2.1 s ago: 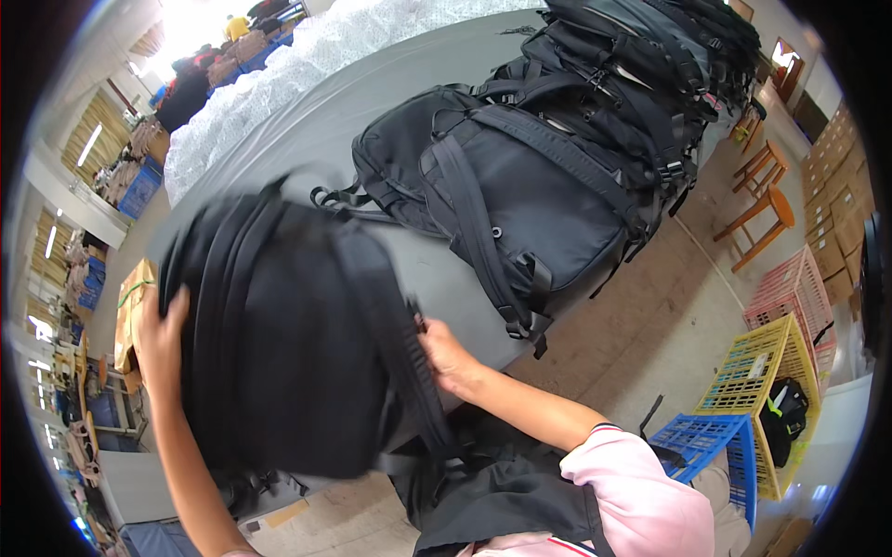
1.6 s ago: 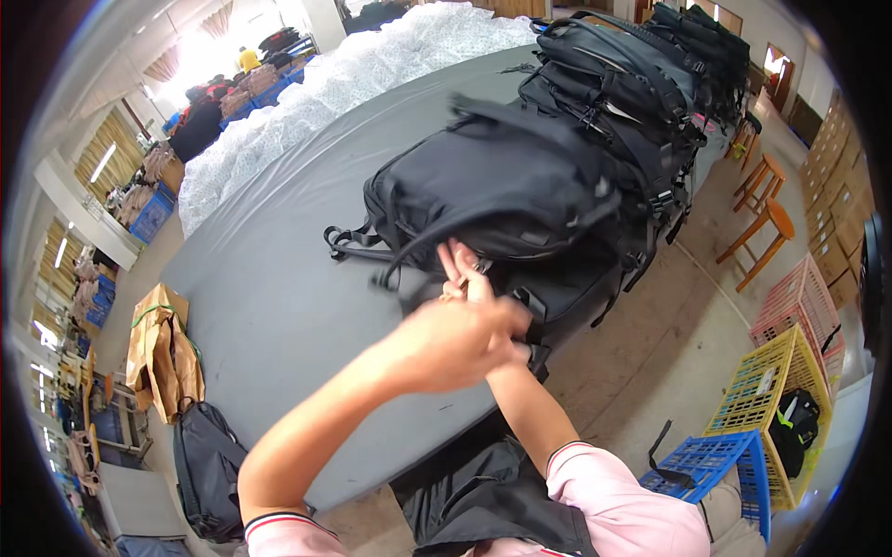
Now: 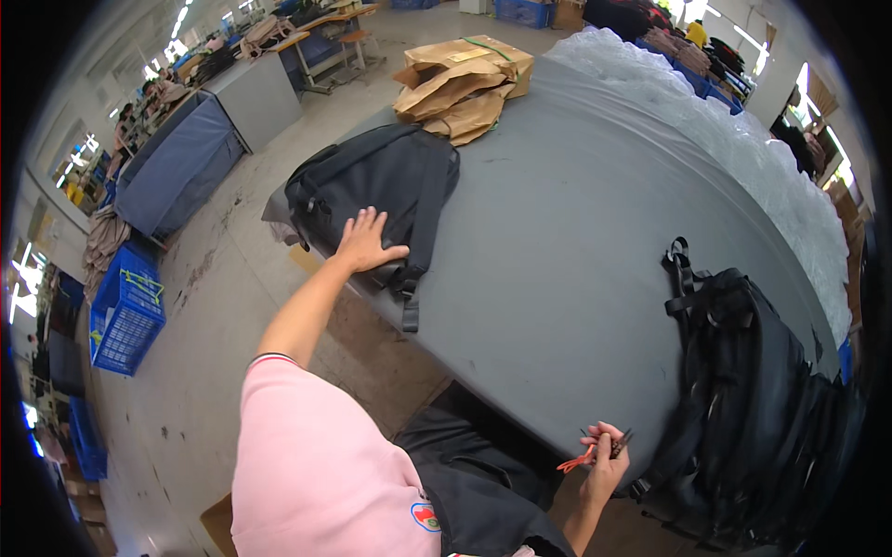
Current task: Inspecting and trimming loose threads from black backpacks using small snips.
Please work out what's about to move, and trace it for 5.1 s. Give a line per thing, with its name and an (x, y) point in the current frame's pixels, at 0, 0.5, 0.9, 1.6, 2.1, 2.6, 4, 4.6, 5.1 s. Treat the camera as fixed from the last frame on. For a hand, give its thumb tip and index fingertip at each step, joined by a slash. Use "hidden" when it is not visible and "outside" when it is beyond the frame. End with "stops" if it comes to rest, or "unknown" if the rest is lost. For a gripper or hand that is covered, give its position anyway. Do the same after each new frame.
black backpack: (374, 195) (385, 235) (518, 358) (546, 392) (557, 388) (537, 392) (548, 392) (554, 399) (555, 398)
thread snips with orange cord: (619, 446) (611, 435) (663, 413) (609, 429) (642, 327) (613, 321) (637, 377) (628, 331) (621, 373)
left hand: (404, 253)/(379, 212) (431, 290)/(431, 285) (554, 463)/(572, 450) (604, 288)/(615, 261) (629, 295)/(634, 295) (594, 288)/(596, 298) (598, 291)/(593, 303) (615, 315)/(603, 320) (595, 323)/(599, 318)
right hand: (608, 432)/(602, 424) (595, 426)/(587, 418) (652, 398)/(648, 389) (602, 418)/(615, 408) (629, 325)/(635, 319) (611, 327)/(621, 316) (647, 342)/(654, 332) (615, 331)/(625, 337) (612, 376)/(631, 366)

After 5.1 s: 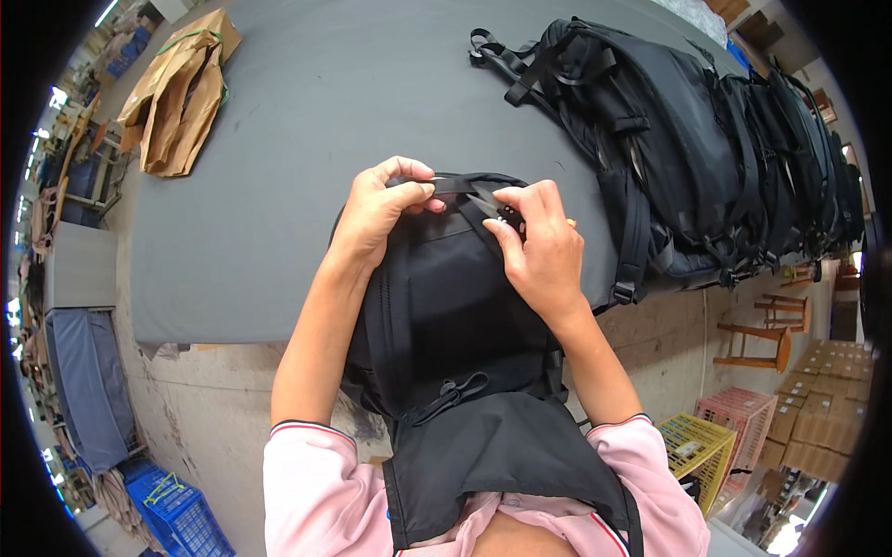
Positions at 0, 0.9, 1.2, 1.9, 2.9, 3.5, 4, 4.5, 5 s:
black backpack: (453, 292) (448, 292) (439, 291) (439, 310) (437, 294) (436, 295) (443, 293) (446, 292) (437, 292)
thread snips with orange cord: (499, 212) (489, 217) (502, 191) (489, 186) (477, 189) (487, 187) (479, 170) (510, 206) (520, 185)
left hand: (426, 186)/(428, 177) (433, 192)/(427, 176) (438, 206)/(444, 167) (439, 147)/(436, 160) (455, 150)/(450, 149) (454, 151)/(453, 148) (449, 152)/(449, 147) (416, 147)/(406, 131) (443, 207)/(458, 176)
right hand: (492, 223)/(504, 197) (482, 224)/(489, 205) (486, 197)/(499, 173) (463, 203)/(463, 193) (482, 200)/(480, 180) (493, 202)/(485, 185) (482, 180)/(479, 167) (485, 216)/(504, 195) (501, 214)/(503, 174)

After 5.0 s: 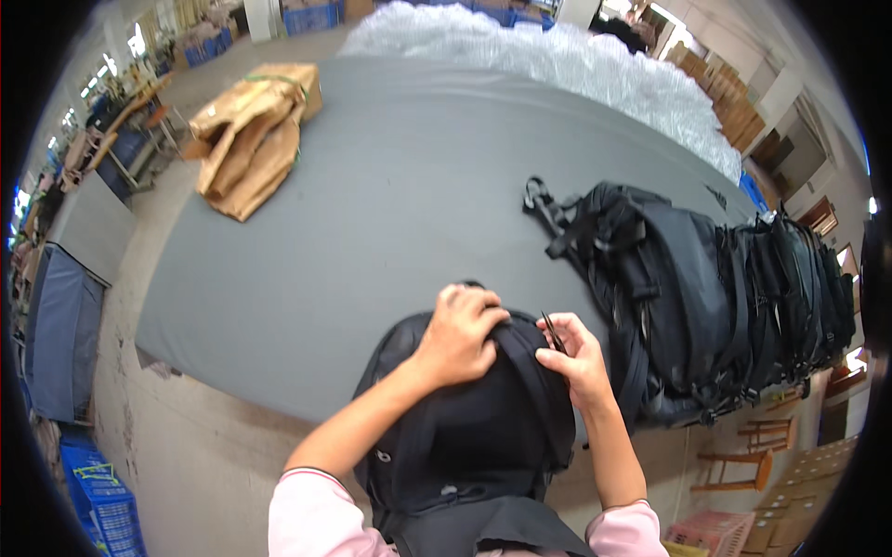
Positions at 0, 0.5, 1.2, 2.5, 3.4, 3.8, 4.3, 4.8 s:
black backpack: (467, 411) (478, 410) (487, 427) (467, 411) (477, 409) (475, 406) stops
thread snips with orange cord: (555, 336) (581, 307) (546, 380) (576, 365) (619, 348) (596, 338) (552, 347) (539, 337)
left hand: (485, 340)/(504, 317) (535, 318)/(526, 317) (530, 316)/(516, 333) (461, 250)/(457, 238) (477, 335)/(491, 312) (517, 327)/(519, 316) (518, 319)/(512, 318) (523, 321)/(515, 322)
right hand: (535, 358)/(542, 323) (561, 312)/(570, 296) (540, 373)/(545, 352) (560, 369)/(579, 344) (596, 357)/(592, 352) (578, 343)/(576, 343) (550, 354)/(559, 337) (542, 349)/(546, 333)

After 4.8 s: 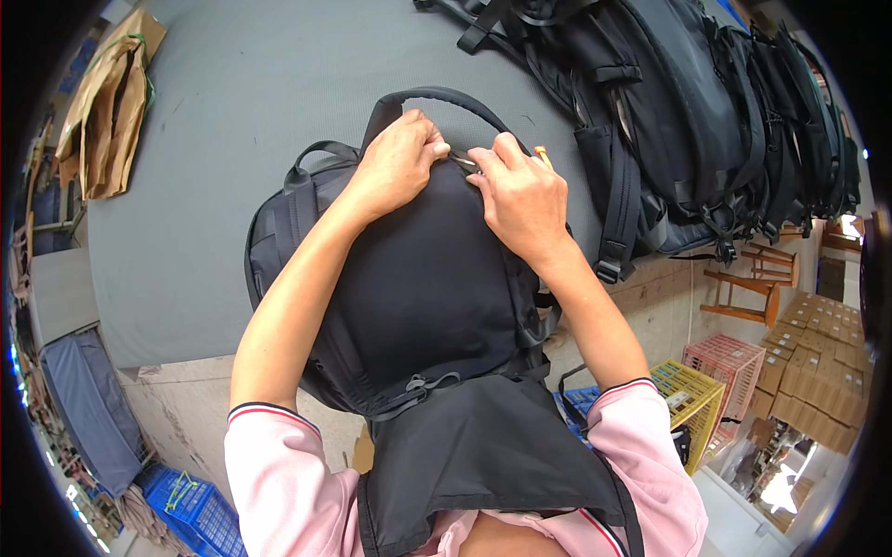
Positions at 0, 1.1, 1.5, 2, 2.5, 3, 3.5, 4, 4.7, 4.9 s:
black backpack: (401, 278) (399, 280) (398, 279) (409, 279) (388, 285) (373, 300) (376, 286) (368, 272) (362, 274) (361, 274)
thread snips with orange cord: (467, 163) (464, 163) (576, 210) (595, 246) (596, 261) (479, 216) (495, 173) (466, 122) (475, 140) (471, 147)
left hand: (441, 145)/(434, 150) (442, 146)/(433, 148) (440, 175)/(438, 189) (537, 269)/(534, 239) (485, 319)/(475, 279) (279, 324)/(256, 274) (257, 150)/(256, 141) (259, 174)/(266, 162) (252, 187)/(242, 157) (248, 185)/(246, 162)
right hand: (476, 177)/(475, 155) (486, 171)/(485, 166) (552, 210)/(574, 176) (568, 247)/(574, 266) (577, 245)/(585, 228) (464, 218)/(466, 168) (460, 181)/(460, 137) (440, 139)/(444, 110) (448, 142)/(455, 121) (449, 146)/(456, 122)

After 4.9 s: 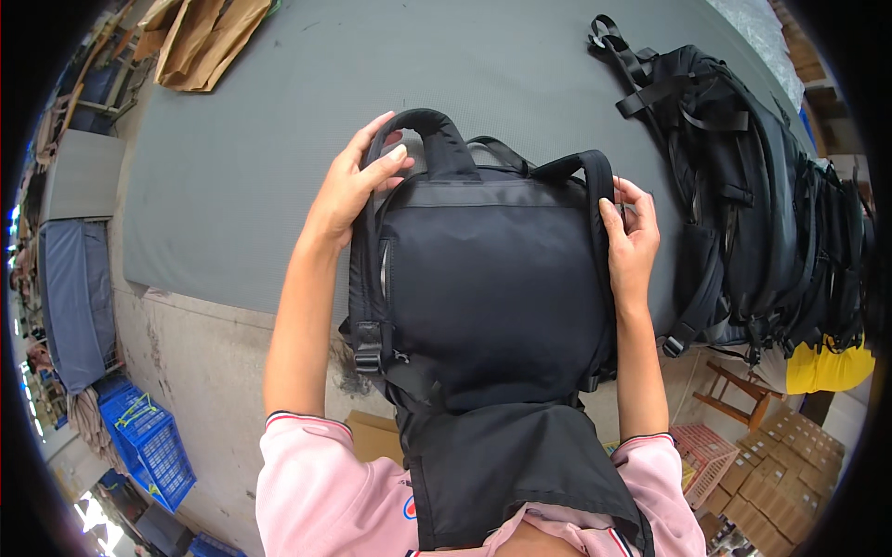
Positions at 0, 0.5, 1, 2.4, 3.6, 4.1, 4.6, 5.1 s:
thread snips with orange cord: (620, 209) (581, 266) (491, 248) (512, 275) (504, 276) (529, 213) (527, 267) (509, 258)
left hand: (404, 148)/(392, 119) (467, 380)/(476, 349) (483, 408)/(494, 374) (437, 198)/(450, 170) (434, 200)/(427, 173) (477, 252)/(446, 167) (476, 267)/(460, 218) (463, 266)/(464, 219)
right hand: (603, 200)/(614, 181) (552, 258)/(553, 235) (458, 273)/(465, 247) (475, 287)/(472, 253) (469, 286)/(470, 254) (495, 229)/(499, 232) (499, 272)/(504, 256) (511, 267)/(514, 242)

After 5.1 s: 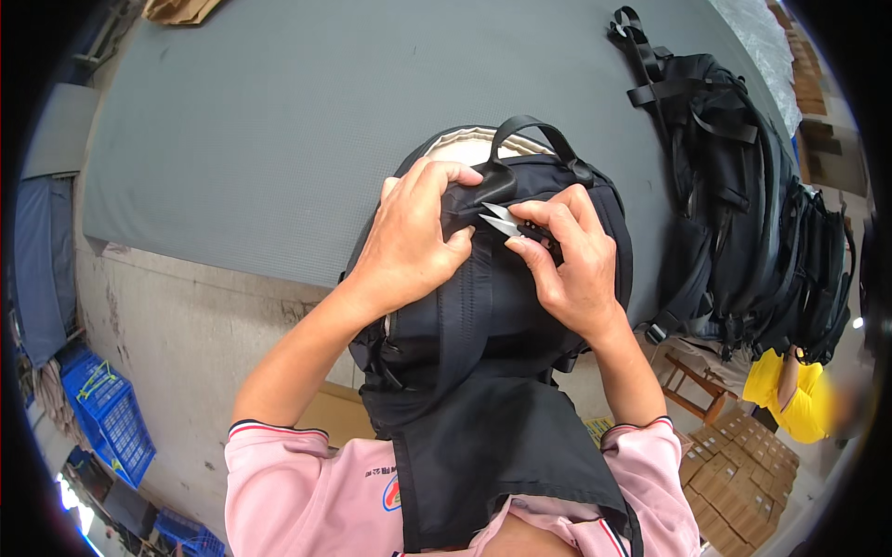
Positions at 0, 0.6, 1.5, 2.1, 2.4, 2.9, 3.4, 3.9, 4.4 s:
black backpack: (485, 267) (488, 262) (492, 263) (489, 266) (489, 266) (491, 264) (494, 266) (492, 262) (509, 259)
thread snips with orange cord: (516, 226) (514, 227) (519, 232) (516, 229) (516, 231) (513, 228) (497, 243) (549, 245) (519, 220)
left hand: (461, 230)/(469, 179) (454, 232)/(479, 182) (456, 231)/(489, 187) (454, 230)/(488, 187) (454, 234)/(487, 189) (456, 233)/(485, 187) (462, 239)/(476, 179) (472, 227)/(469, 168) (463, 198)/(458, 194)
right hand: (516, 236)/(523, 209) (520, 240)/(526, 215) (523, 246)/(532, 225) (528, 244)/(529, 218) (519, 241)/(527, 225) (520, 242)/(530, 221) (498, 239)/(489, 204) (524, 262)/(540, 236) (515, 234)/(535, 215)

